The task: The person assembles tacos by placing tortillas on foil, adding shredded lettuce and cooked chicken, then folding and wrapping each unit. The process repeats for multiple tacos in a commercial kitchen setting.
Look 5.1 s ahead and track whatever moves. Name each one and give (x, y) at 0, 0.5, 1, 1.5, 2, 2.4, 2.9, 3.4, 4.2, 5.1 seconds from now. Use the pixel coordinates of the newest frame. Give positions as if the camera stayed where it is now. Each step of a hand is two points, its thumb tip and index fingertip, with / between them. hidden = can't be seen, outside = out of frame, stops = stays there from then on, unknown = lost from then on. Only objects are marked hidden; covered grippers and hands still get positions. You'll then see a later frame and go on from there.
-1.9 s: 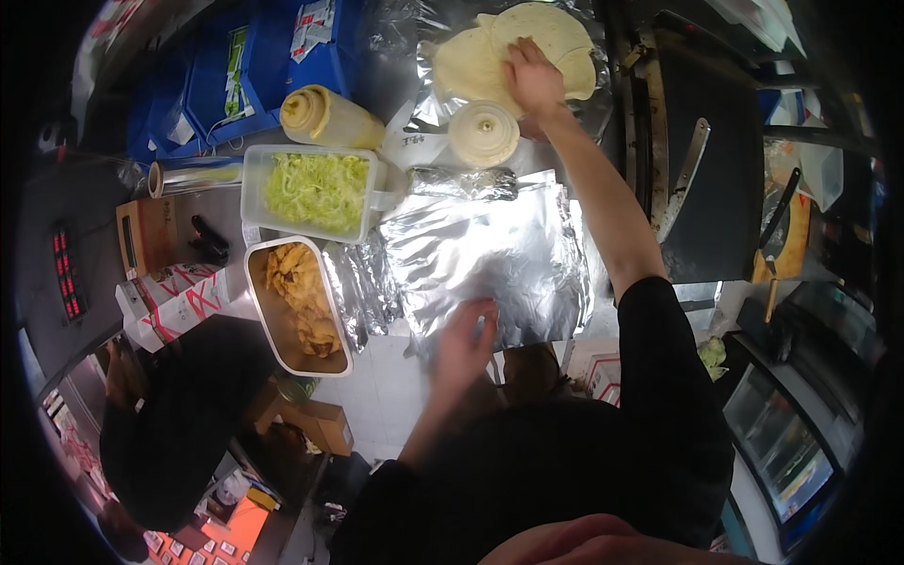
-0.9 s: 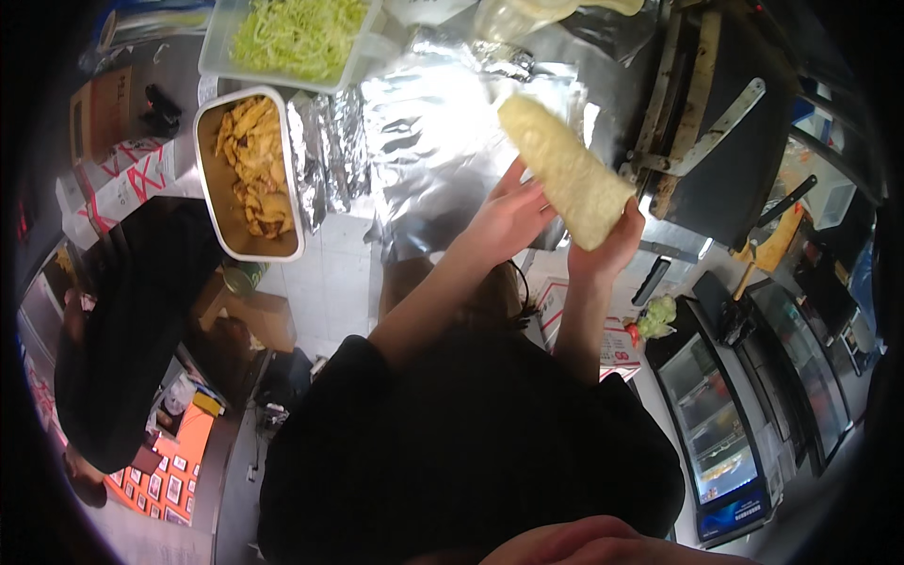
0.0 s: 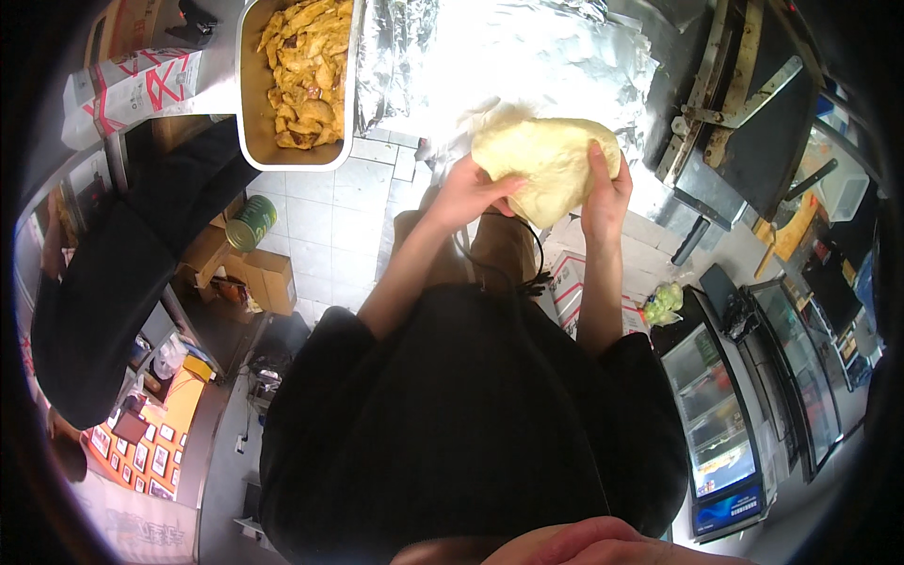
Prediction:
round flour tortilla: (544, 164) (541, 104) (553, 108) (541, 102) stops
white sauce squeeze bottle: outside outside outside outside (668, 114) (616, 115) (675, 107) outside outside outside
left hand: (521, 178)/(520, 153) (509, 113)/(482, 71) (543, 126)/(542, 87) (544, 123)/(546, 85) (440, 192)/(433, 173) (427, 206)/(428, 190) (440, 195)/(443, 184) (441, 192)/(441, 186) (396, 210)/(397, 211) (418, 194)/(417, 193)
right hand: (594, 146)/(590, 136) (576, 114)/(590, 109) (662, 87)/(633, 79) outside (680, 108)/(688, 84) (608, 114)/(630, 97) (720, 136)/(692, 91) outside outside outside

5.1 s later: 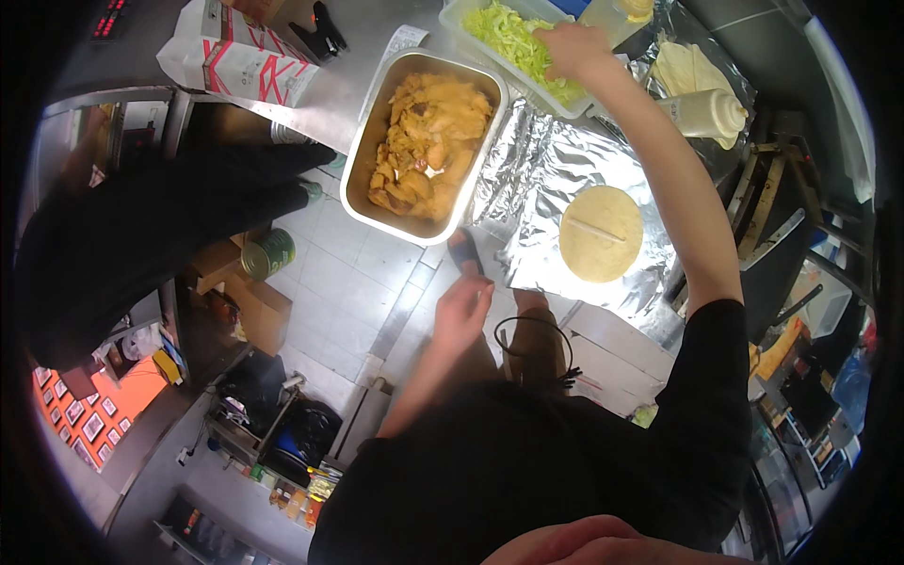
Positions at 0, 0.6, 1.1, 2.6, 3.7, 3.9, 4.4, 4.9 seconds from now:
handful of shredded lettuce: hidden (561, 36) (639, 76) (595, 233) stops
left hand: (489, 289)/(487, 288) (500, 288)/(498, 286) (528, 261)/(525, 258) (568, 239)/(583, 227) (552, 283)/(559, 264) (482, 305)/(482, 291) (419, 319)/(417, 311) (396, 314)/(395, 307)
right hand: (557, 58)/(543, 38) (569, 40)/(564, 28) (632, 44)/(640, 29) (608, 257)/(609, 233) (630, 254)/(633, 245) (624, 240)/(626, 226) (473, 111)/(472, 92) (464, 82)/(446, 60)

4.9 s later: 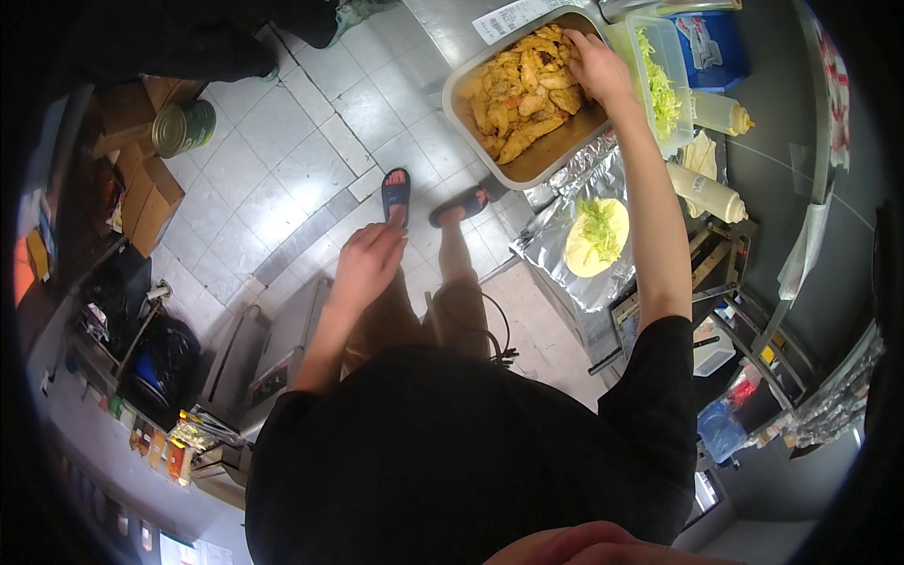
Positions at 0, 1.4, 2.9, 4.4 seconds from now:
left hand: (399, 244)/(401, 236) (454, 238)/(459, 228) (470, 242)/(475, 229) (574, 227)/(589, 226)
right hand: (573, 61)/(572, 34) (572, 69)/(575, 55) (585, 77)/(587, 84) (593, 246)/(604, 245)

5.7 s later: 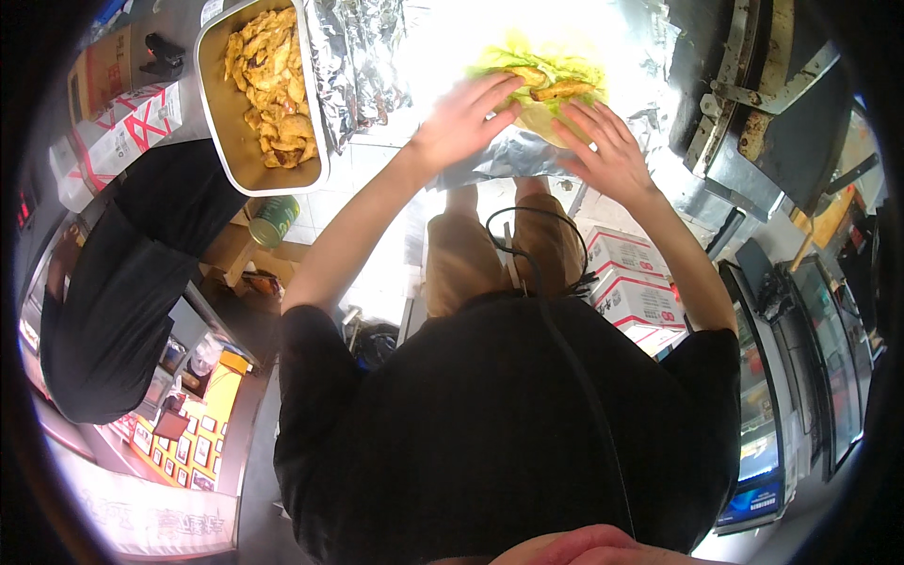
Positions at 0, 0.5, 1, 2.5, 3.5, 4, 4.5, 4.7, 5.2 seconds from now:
round flour tortilla: (545, 96) (545, 72) (549, 61) (499, 102) hidden hidden hidden hidden hidden
handful of shredded lettuce: (545, 68) (545, 46) hidden hidden hidden hidden hidden hidden hidden
aluminum foil sheet: (537, 85) (537, 85) (537, 85) (528, 130) (522, 98) (536, 81) (559, 58) (547, 47) (555, 56)
left hand: (498, 118)/(513, 105) (515, 77)/(523, 61) (506, 90)/(524, 68) (465, 110)/(484, 92) (497, 86)/(518, 71) (515, 75)/(534, 65) (549, 47)/(540, 31) (504, 7)/(486, 30) (508, 60)/(517, 46)
right hand: (564, 148)/(560, 124) (579, 87)/(580, 75) (561, 91)/(568, 61) (450, 184)/(445, 172) (529, 118)/(527, 96) (536, 104)/(542, 79) (548, 83)/(555, 60) (556, 74)/(556, 53) (550, 89)/(554, 70)

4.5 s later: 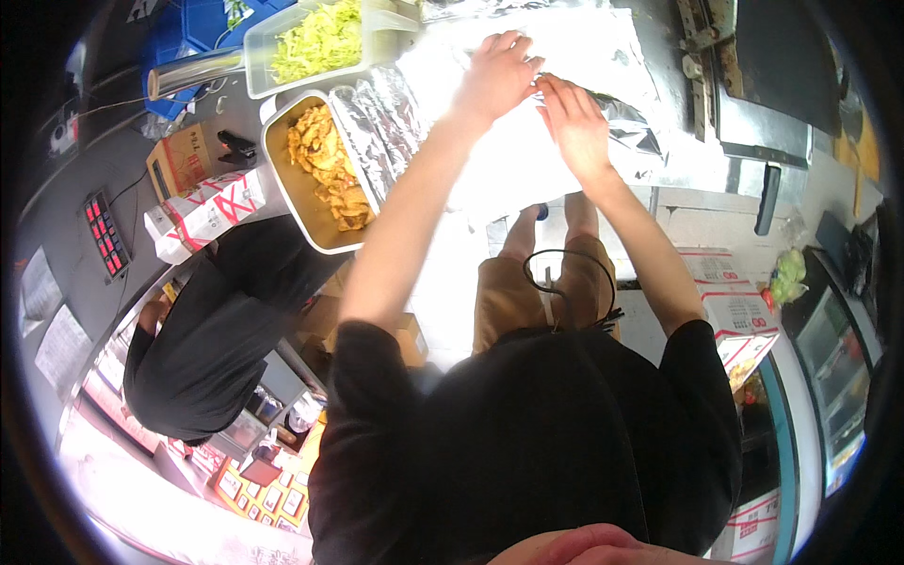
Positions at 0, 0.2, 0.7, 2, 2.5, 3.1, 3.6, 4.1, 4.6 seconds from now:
aluminum foil sheet: (545, 85) (534, 79) (541, 83) (559, 43) (537, 60) outside stops
left hand: (533, 79)/(520, 68) (483, 59)/(480, 83) (506, 102)/(507, 88) (550, 49)/(544, 28) (557, 73)/(551, 69) (465, 28)/(474, 7) (477, 21)/outside (497, 36)/(479, 5) (514, 31)/outside
right hand: (547, 110)/(542, 88) (552, 100)/(543, 81) (548, 115)/(543, 97) (575, 86)/(571, 55) (574, 101)/(564, 70) outside outside outside outside

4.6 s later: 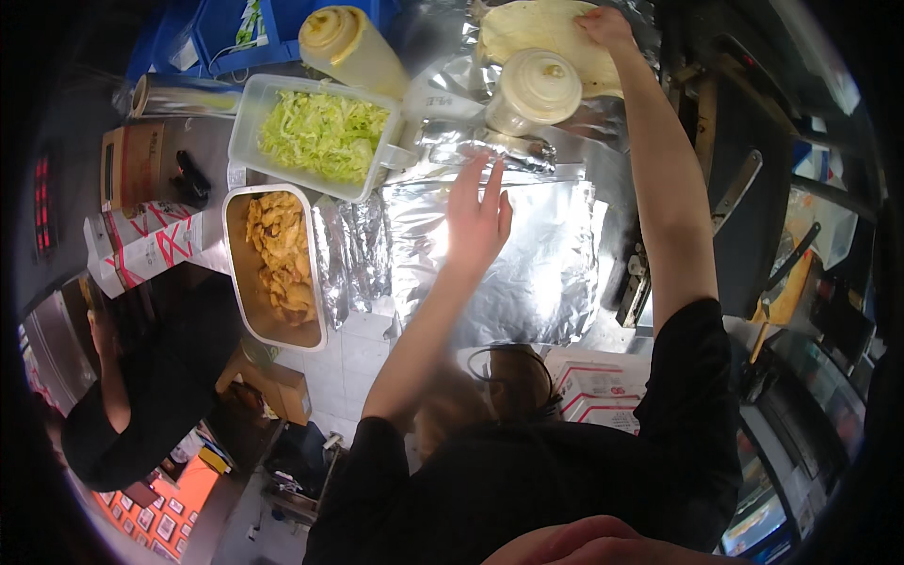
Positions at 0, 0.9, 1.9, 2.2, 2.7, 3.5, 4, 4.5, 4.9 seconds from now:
white sauce squeeze bottle: (534, 93) (534, 93) hidden hidden (538, 81) (543, 290) (584, 296) (636, 241) (548, 77)
round flour tortilla: (554, 37) (638, 184) (489, 279) stops
left hand: (501, 196)/(501, 164) (529, 207)/(571, 192) (455, 296)/(457, 278) (449, 292)/(439, 271) (439, 326)/(435, 313) (431, 366)/(430, 356) (426, 371)/(426, 362) (427, 364)/(427, 357) (440, 355)/(439, 346)
right hand: (584, 15)/(590, 18) (613, 228)/(633, 215) (514, 276)/(532, 264) (530, 266)/(544, 250) (543, 96)/(477, 84) (530, 277)/(558, 238) (571, 282)/(594, 259) (690, 258)/(650, 203) (556, 62)/(514, 69)

